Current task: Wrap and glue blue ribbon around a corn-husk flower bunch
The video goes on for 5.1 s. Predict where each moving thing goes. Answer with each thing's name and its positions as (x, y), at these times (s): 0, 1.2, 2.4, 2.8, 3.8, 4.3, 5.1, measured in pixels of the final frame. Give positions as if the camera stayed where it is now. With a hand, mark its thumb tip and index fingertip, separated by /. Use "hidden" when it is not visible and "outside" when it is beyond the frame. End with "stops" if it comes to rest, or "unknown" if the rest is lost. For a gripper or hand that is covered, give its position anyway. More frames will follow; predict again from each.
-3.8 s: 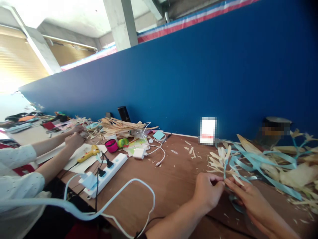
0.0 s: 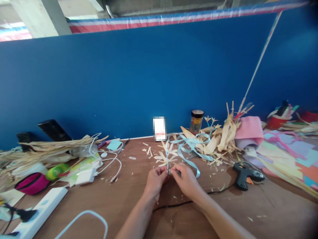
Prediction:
corn-husk flower bunch: (167, 157) (164, 156) (157, 154) (159, 155) (163, 159) stops
left hand: (171, 170)/(171, 170) (171, 169)/(169, 172) (167, 167)/(166, 166) (167, 168)/(167, 168) (171, 171)/(170, 171) (171, 174)/(170, 175) (172, 172)/(169, 172)
right hand: (174, 170)/(172, 174) (174, 168)/(173, 172) (166, 177)/(167, 179) (167, 175)/(166, 177) (171, 173)/(170, 174) (172, 175)/(171, 178) (169, 174)/(171, 177)

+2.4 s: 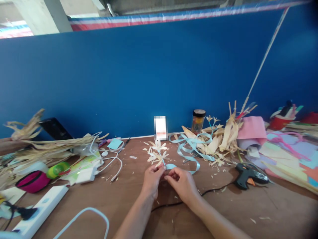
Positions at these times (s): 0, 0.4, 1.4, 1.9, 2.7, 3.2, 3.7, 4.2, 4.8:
corn-husk flower bunch: (158, 154) (160, 155) (164, 158) (166, 158) (165, 158) (167, 156) (164, 156) (164, 156) (166, 160)
light blue ribbon: (187, 155) (187, 155) (187, 153) (186, 153) (185, 152) stops
left hand: (168, 167)/(167, 165) (168, 168)/(168, 167) (172, 170)/(171, 171) (172, 174)/(171, 175) (173, 172)/(170, 172) (171, 168)/(172, 166) (170, 168)/(172, 167) (170, 170)/(170, 170) (172, 171)/(172, 172)
right hand: (167, 176)/(168, 179) (169, 175)/(167, 177) (172, 172)/(171, 174) (173, 175)/(172, 178) (170, 174)/(172, 177) (172, 171)/(172, 174) (171, 173)/(172, 175) stops

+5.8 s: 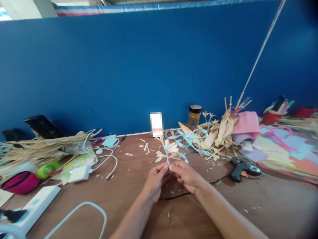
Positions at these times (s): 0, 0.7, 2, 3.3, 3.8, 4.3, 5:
corn-husk flower bunch: (166, 152) (164, 153) (161, 154) (155, 151) (156, 151) (160, 149) (161, 149)
left hand: (169, 164)/(171, 162) (168, 166)/(168, 166) (170, 166)/(170, 170) (164, 162)/(163, 163) (164, 163)/(163, 163) (167, 163)/(168, 163) (167, 164)/(168, 164)
right hand: (168, 166)/(171, 171) (167, 170)/(170, 173) (175, 162)/(174, 164) (167, 167)/(165, 172) (166, 166)/(167, 168) (168, 163)/(170, 166) (166, 165)/(166, 171)

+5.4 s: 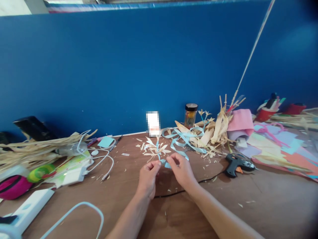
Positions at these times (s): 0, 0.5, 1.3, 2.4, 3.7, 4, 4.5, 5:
corn-husk flower bunch: (157, 149) (160, 149) (143, 147) (162, 134) (164, 142) stops
light blue ribbon: (178, 146) (179, 146) (178, 152) (185, 138) stops
left hand: (162, 162)/(162, 163) (164, 164)/(164, 165) (150, 159)/(151, 159) (164, 146)/(163, 147) (160, 153)/(161, 156) (161, 153)/(163, 153) stops
right hand: (168, 158)/(169, 163) (168, 158)/(162, 157) (193, 141)/(193, 149) (164, 145)/(162, 147) (162, 151)/(163, 154) (161, 149)/(163, 153) (165, 149)/(167, 151) (163, 150)/(165, 154)

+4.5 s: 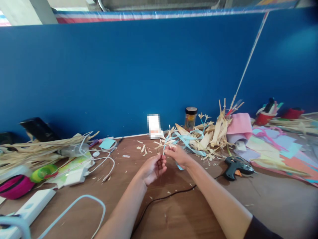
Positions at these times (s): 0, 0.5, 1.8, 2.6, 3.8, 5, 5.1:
right hand: (165, 151)/(167, 153) (163, 152)/(165, 156) (164, 152)/(166, 155) (161, 153)/(164, 155) (162, 152)/(166, 155) (161, 153)/(161, 156) (161, 155)/(160, 156)

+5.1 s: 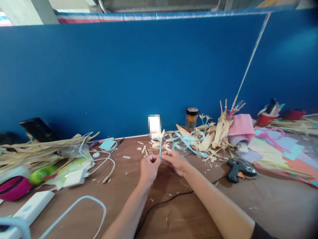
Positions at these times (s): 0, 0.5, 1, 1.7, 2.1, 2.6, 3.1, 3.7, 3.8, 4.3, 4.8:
light blue ribbon: (182, 141) (182, 141) (181, 143) (181, 143) (181, 143) (182, 142) (179, 143) (178, 146) (178, 146) (179, 145) (181, 143)
left hand: (161, 157)/(161, 160) (161, 159)/(161, 160) (159, 159)/(160, 163) (161, 158)/(162, 161) (160, 157)/(160, 160) (162, 157)/(163, 156) (156, 154)/(156, 156) (158, 154)/(158, 156) (159, 153)/(159, 157) (160, 155)/(158, 159) (162, 157)/(159, 161)
right hand: (162, 156)/(161, 157) (161, 157)/(162, 158) (161, 153)/(162, 159) (161, 154)/(163, 158) (162, 154)/(163, 157) (163, 152)/(162, 153) (165, 148)/(166, 153) (160, 154)/(158, 153) (161, 153)/(158, 152) (161, 155)/(162, 157) (162, 152)/(164, 157)

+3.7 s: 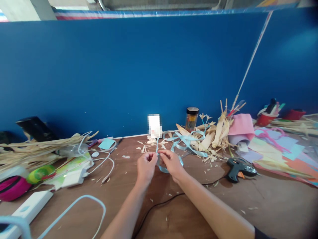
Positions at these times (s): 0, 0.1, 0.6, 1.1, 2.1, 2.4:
corn-husk flower bunch: (157, 141) (160, 141) (162, 143) (166, 143) (164, 143) (164, 141)
right hand: (159, 154)/(158, 152) (161, 153)/(158, 152) (161, 155)/(162, 156) stops

